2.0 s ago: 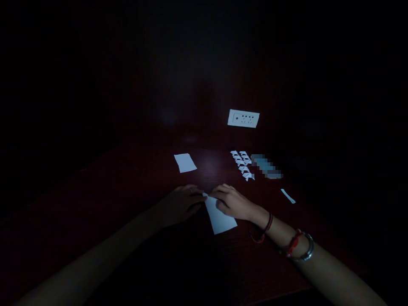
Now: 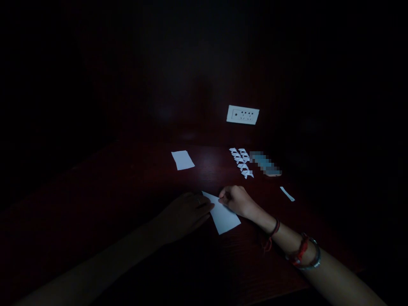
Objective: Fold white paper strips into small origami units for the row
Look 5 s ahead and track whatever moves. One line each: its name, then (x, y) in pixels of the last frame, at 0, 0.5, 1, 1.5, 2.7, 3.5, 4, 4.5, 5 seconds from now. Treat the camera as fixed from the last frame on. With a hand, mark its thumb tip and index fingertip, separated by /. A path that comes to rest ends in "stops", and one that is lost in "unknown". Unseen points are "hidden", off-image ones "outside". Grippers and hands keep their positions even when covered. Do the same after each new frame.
white paper being folded: (222, 215) (216, 218) (214, 218) (212, 221) (205, 220) stops
left hand: (208, 215)/(215, 207) (203, 214)/(214, 207) (205, 218)/(211, 208) (206, 218)/(214, 211) (203, 211)/(212, 207) (196, 215)/(211, 209) stops
right hand: (222, 200)/(219, 201) (219, 200)/(217, 194) (220, 195)/(216, 188) (218, 202)/(213, 192) (222, 215)/(215, 220) (227, 218)/(217, 221) (224, 209)/(214, 211) (222, 207)/(215, 209) (227, 207)/(222, 212)

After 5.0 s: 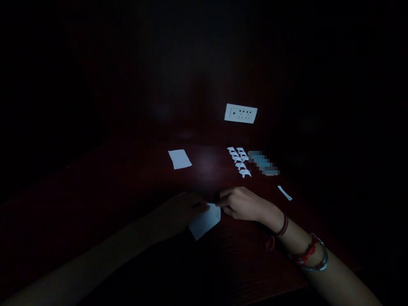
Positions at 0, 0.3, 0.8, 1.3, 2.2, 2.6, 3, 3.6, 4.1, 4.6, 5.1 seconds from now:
white paper being folded: (204, 220) (203, 219) (204, 220) (205, 220) (204, 219) (205, 219) (204, 220) (204, 218) (206, 216) (210, 214) (211, 213)
right hand: (226, 207)/(221, 212) (229, 208)/(222, 212) (228, 206)/(219, 210) (226, 206)/(218, 208) (221, 214)/(216, 207) (219, 216)/(214, 208) (220, 204)/(219, 206) (222, 214)/(219, 216) (224, 207)/(218, 209) (223, 205)/(217, 203) (220, 208)/(216, 201)

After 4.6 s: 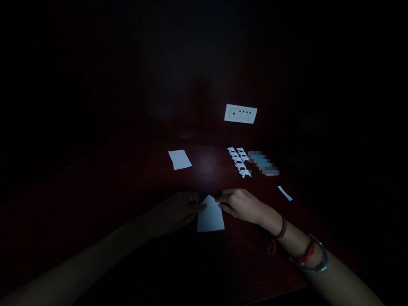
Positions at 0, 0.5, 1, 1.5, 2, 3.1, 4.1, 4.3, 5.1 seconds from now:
white paper being folded: (210, 215) (211, 214) (214, 210) (213, 202) (213, 201) (205, 204) (209, 207) stops
left hand: (197, 212)/(209, 208) (197, 213)/(210, 208) (195, 212)/(206, 208) (195, 212)/(206, 209) (193, 212)/(207, 208) (194, 209)/(204, 201) stops
right hand: (223, 206)/(217, 204) (220, 209)/(216, 201) (219, 204)/(217, 195) (217, 203)/(220, 193) (218, 201)/(214, 187) (218, 211)/(210, 216) (218, 205)/(210, 206) (218, 202)/(211, 200) (218, 207)/(209, 202)

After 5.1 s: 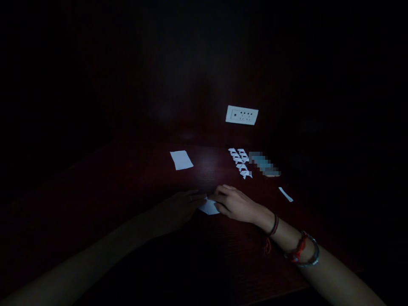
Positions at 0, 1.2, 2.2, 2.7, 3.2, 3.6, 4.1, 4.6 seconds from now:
white paper being folded: (210, 207) (208, 205) (208, 207) (207, 209) (207, 207) (201, 208) (201, 218) (202, 220)
left hand: (192, 209)/(207, 202) (191, 208)/(205, 201) (190, 208)/(206, 201) (192, 209)/(205, 202) (196, 208)/(205, 201) (195, 200)/(204, 197) (202, 207)/(203, 207) (203, 207)/(204, 210)

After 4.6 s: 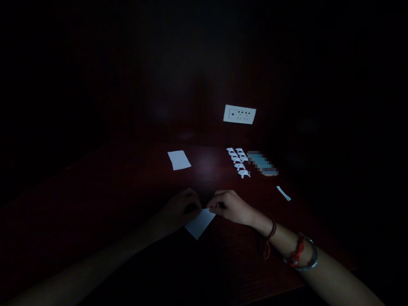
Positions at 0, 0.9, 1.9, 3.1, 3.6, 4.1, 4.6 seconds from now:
left hand: (201, 209)/(202, 211) (200, 210)/(204, 212) (198, 221)/(204, 214) (198, 216)/(207, 211) stops
right hand: (211, 210)/(206, 210) (214, 209)/(207, 214) (214, 214)/(210, 213) (219, 210)/(216, 213) (217, 213)/(213, 210) (215, 216)/(209, 212) (214, 216)/(209, 213)

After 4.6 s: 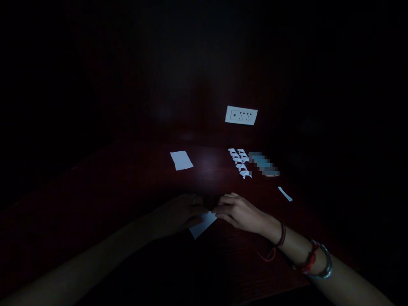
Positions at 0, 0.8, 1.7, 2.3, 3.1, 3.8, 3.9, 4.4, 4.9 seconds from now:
white paper being folded: (201, 224) (201, 223) (202, 222) (204, 221) (210, 223) (208, 221) (206, 220) (203, 217) (204, 215)
left hand: (201, 220)/(209, 215) (201, 218)/(206, 217) (201, 217)/(207, 211) (202, 215)/(203, 207) (207, 219)/(202, 214) (205, 217)/(198, 206) (204, 216)/(197, 205) (202, 218)/(200, 209) (200, 213)/(201, 206)
right hand: (219, 218)/(214, 215) (220, 217)/(217, 215) (219, 218)/(215, 215) (215, 214)/(210, 214) (217, 209)/(211, 211) (215, 210)/(213, 207) (216, 208)/(214, 206) (215, 213)/(213, 209) (215, 213)/(211, 206)

